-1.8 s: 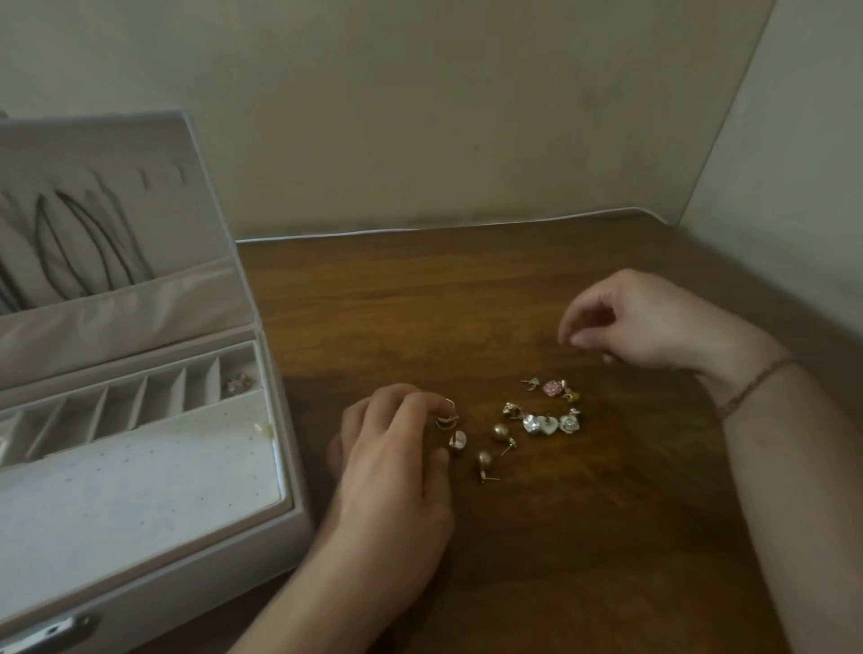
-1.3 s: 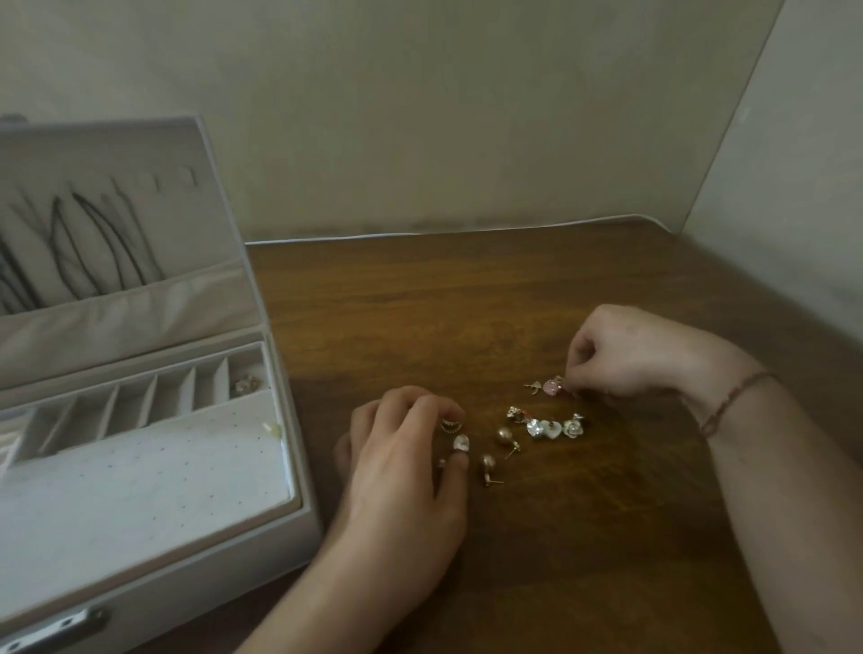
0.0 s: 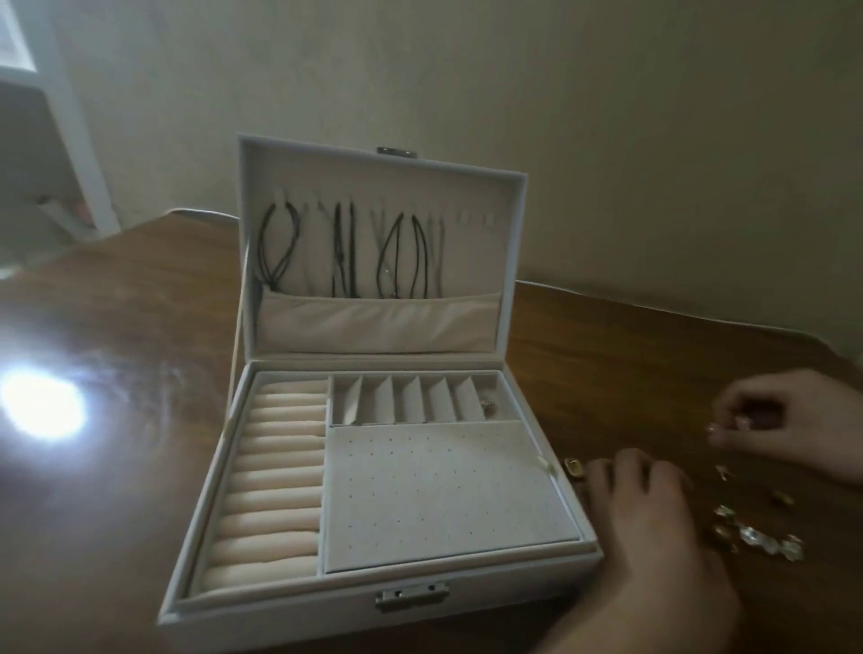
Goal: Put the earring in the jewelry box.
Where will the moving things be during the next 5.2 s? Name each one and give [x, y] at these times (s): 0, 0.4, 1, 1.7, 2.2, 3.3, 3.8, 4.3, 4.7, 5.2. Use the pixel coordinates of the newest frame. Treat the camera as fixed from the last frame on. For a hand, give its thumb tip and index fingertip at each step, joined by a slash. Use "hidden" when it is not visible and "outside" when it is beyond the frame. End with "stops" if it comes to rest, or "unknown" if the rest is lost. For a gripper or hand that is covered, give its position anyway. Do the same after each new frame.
pink and gold earring: [742, 423] [619, 412] [460, 398] stops
bronze pearl stud earring: [721, 533] [721, 533] [721, 533] [721, 533] [721, 533] [778, 491] [775, 514] [461, 377] [428, 399] [428, 399]
bronze pearl stud earring: [706, 556] [706, 556] [706, 556] [706, 556] [706, 556] [738, 516] [754, 521] [440, 362] [428, 417] [428, 417]

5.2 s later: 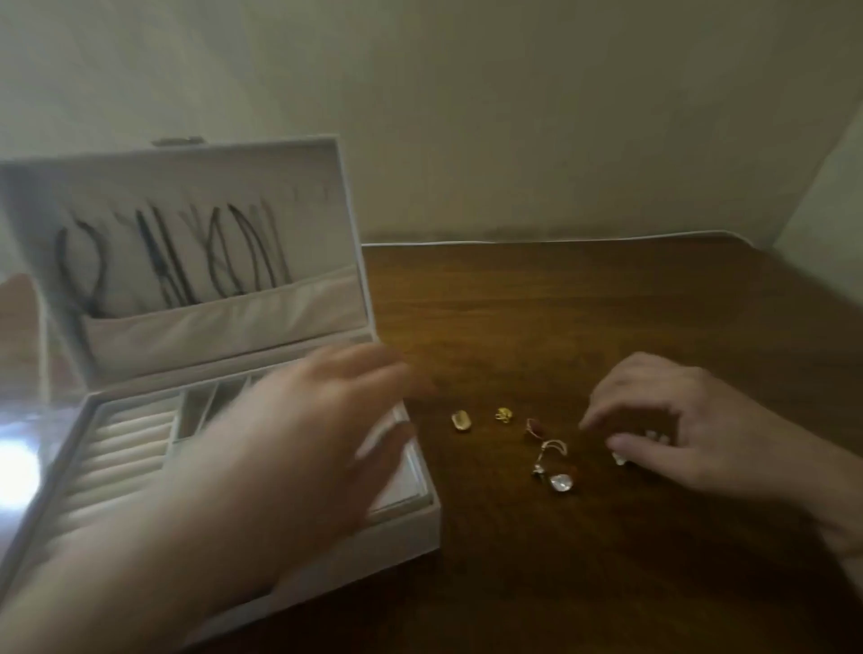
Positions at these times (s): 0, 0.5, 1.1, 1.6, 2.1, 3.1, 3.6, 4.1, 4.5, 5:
red gemstone ring: [534, 429] [534, 429] [534, 429] [534, 429] [534, 429] [534, 429] [534, 429] [497, 378] [445, 307] [95, 417]
gold ring with oblong stone: [461, 421] [461, 421] [461, 421] [461, 421] [461, 421] [461, 421] [461, 421] [328, 388] [192, 355] outside
left hand: [419, 427]/[446, 402] [584, 499]/[582, 487] [575, 512]/[593, 509] [572, 506]/[602, 496] [575, 509]/[595, 501] [558, 487]/[560, 386] [496, 415]/[466, 362] [487, 418]/[479, 393] [472, 375]/[478, 363] outside
right hand: [602, 449]/[579, 444] [654, 456]/[623, 424] [654, 474]/[631, 445] [675, 395]/[652, 373] [676, 418]/[669, 413] [664, 439]/[656, 437] [552, 415]/[529, 383] [575, 399]/[573, 394] [436, 336]/[459, 315] [91, 412]/[110, 416]

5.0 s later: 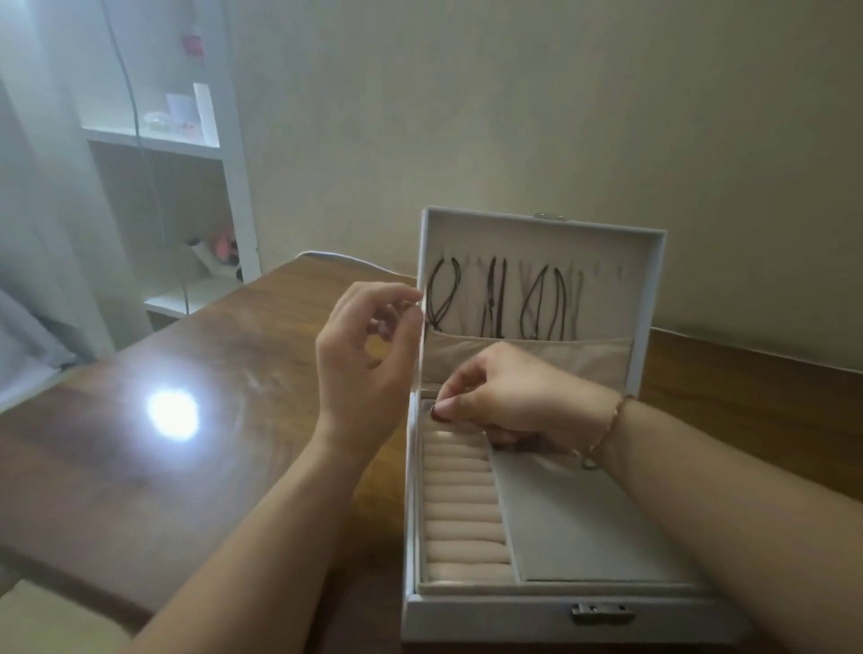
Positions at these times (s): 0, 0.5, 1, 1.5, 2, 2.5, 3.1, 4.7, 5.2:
gold ring with oblong stone: [409, 305] [411, 315] [454, 332] [460, 411] [451, 410] [450, 414] hidden [463, 414] [463, 414]
gold flower ring: [761, 525] [761, 525] [761, 525] [761, 525] [761, 525] [761, 525] [761, 525] [454, 404] [439, 421]
small gold ring: outside outside outside outside outside outside outside hidden [461, 414]
left hand: [411, 310]/[419, 300] [418, 318]/[408, 294] [454, 336]/[444, 337] [417, 368]/[396, 288] [452, 415]/[431, 300] [447, 412]/[424, 304] [686, 408]/[724, 388] [461, 408]/[467, 396] [448, 405]/[460, 398]
right hand: [434, 407]/[439, 414] [421, 407]/[448, 411] [450, 349]/[444, 325] [451, 403]/[454, 403] [444, 407]/[456, 398] [453, 407]/[450, 400] outside unknown

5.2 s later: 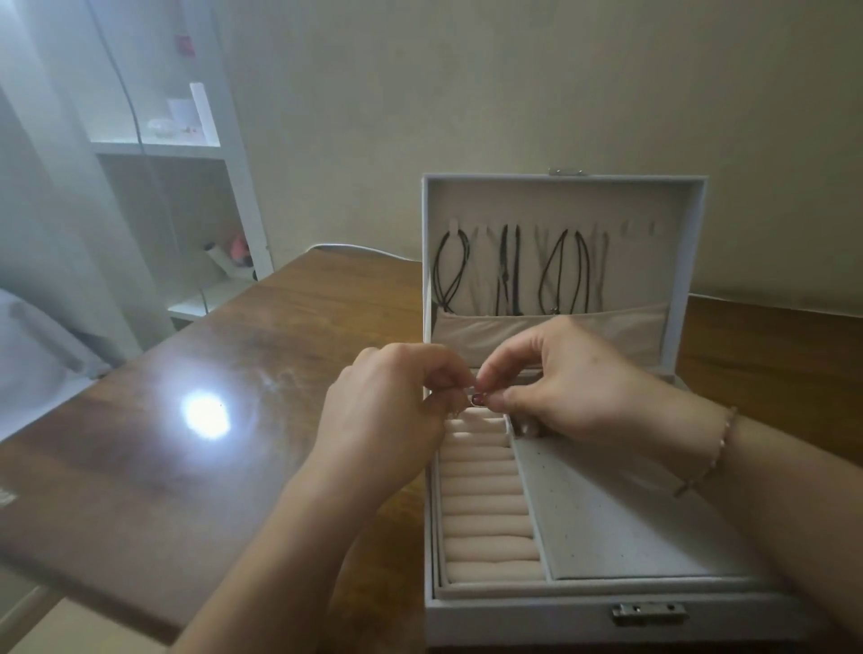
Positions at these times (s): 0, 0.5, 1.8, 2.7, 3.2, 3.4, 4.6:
gold flower ring: [456, 409] [461, 412] [480, 385] [469, 388] [460, 377] [463, 376] [472, 411]
small gold ring: [477, 399] [490, 413] stops
left hand: [464, 391]/[476, 382] [472, 387]/[479, 362] [475, 392]/[468, 349] [462, 380]/[462, 338] [442, 365]/[443, 333] [445, 373]/[447, 339] [445, 396]/[459, 353]
right hand: [489, 401]/[476, 395] [494, 404]/[478, 408] [482, 375]/[478, 362] [460, 400]/[462, 382] [466, 388]/[469, 393] [474, 382]/[465, 386] [466, 387]/[464, 389]

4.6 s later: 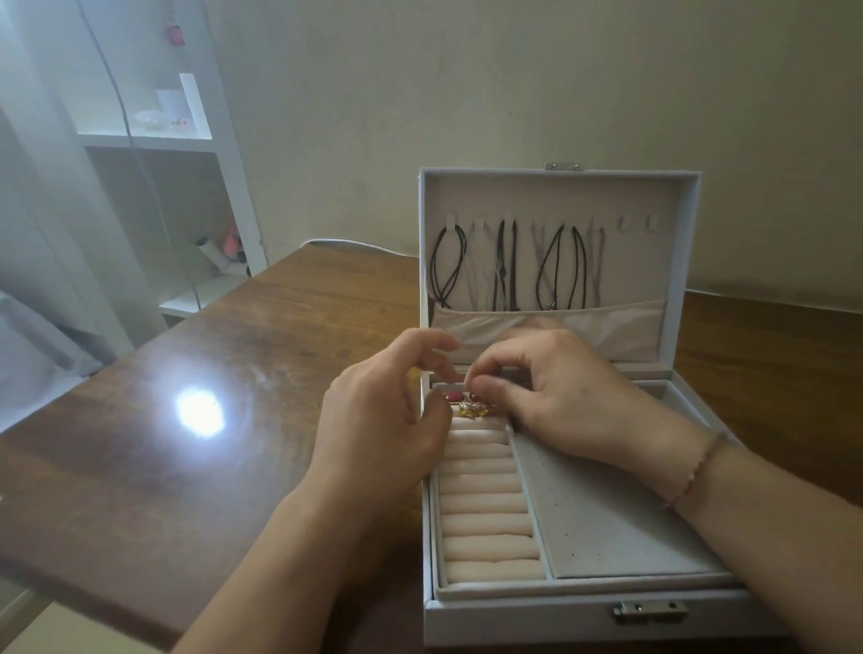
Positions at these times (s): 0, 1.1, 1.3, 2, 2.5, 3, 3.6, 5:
left hand: [443, 392]/[457, 349] [489, 397]/[504, 353] [475, 387]/[488, 338] outside outside outside outside outside
right hand: [465, 383]/[462, 385] [470, 400]/[469, 391] [471, 393]/[468, 380] outside outside outside outside outside

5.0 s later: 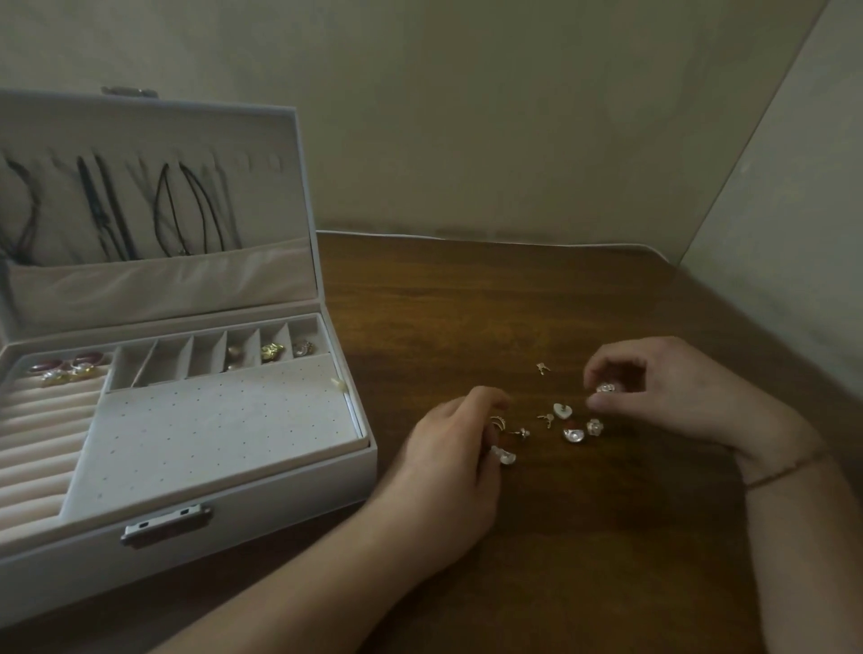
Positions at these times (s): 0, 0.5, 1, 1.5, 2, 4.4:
silver rose ring: [595, 427] [616, 414] [230, 328] [6, 404] [16, 401] [15, 398]
silver and gold flower ring: [608, 388] [462, 379] [282, 367] [56, 352] [68, 353] [60, 391]
left hand: [503, 443]/[524, 379] [518, 449]/[535, 399] outside outside outside [537, 434]/[531, 433]
right hand: [581, 406]/[583, 396] [582, 430]/[580, 418] [219, 355]/[216, 347] [3, 384]/outside [3, 377]/[10, 382] [568, 380]/[556, 370]

